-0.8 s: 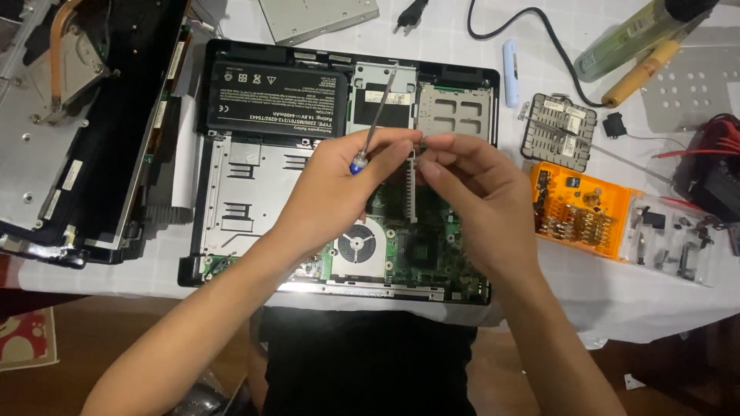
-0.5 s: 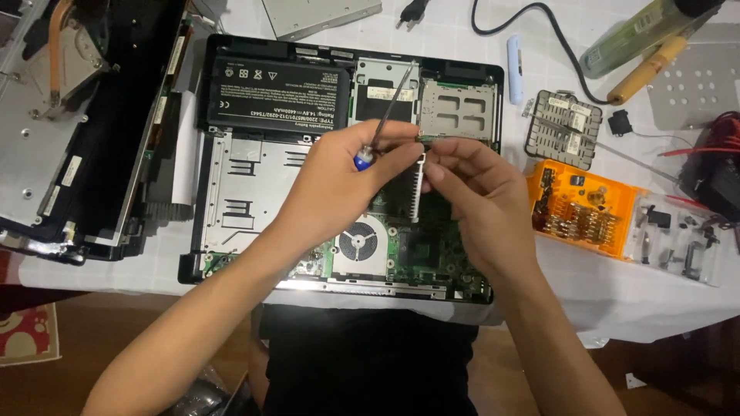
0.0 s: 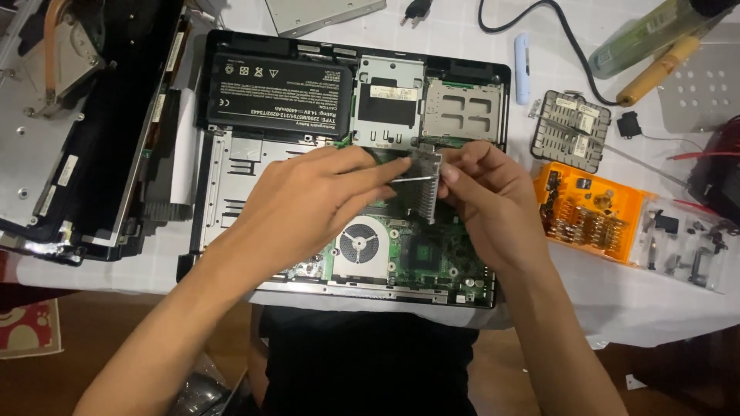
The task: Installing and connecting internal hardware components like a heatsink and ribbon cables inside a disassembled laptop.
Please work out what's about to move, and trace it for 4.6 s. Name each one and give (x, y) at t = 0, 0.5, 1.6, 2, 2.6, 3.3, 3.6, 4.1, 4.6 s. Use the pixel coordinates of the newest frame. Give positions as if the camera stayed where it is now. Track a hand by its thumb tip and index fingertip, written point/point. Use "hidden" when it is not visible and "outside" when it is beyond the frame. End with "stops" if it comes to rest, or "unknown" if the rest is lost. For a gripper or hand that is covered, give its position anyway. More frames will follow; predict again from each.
blue-handled screwdriver: (376, 184) (376, 181) (351, 196) (344, 178) (326, 178) (368, 208) (368, 202) (332, 197) (331, 185)
finned metal heatsink: (421, 185) (427, 186) (431, 186) (426, 201) (425, 206) (427, 189) (428, 191) (429, 205) (429, 215)
left hand: (385, 199)/(405, 165) (340, 190)/(418, 159) (380, 213)/(383, 200) (382, 195)/(369, 203) (385, 168)/(356, 204) (393, 209)/(403, 223) (396, 201)/(411, 202) (364, 202)/(408, 188) (409, 200)/(417, 188)
right hand: (447, 171)/(465, 175) (451, 170)/(468, 175) (459, 178)/(475, 190) (446, 185)/(461, 199) (446, 188)/(467, 201) (452, 193)/(462, 210) (451, 193)/(465, 214) (452, 195)/(471, 218) (451, 200)/(478, 204)

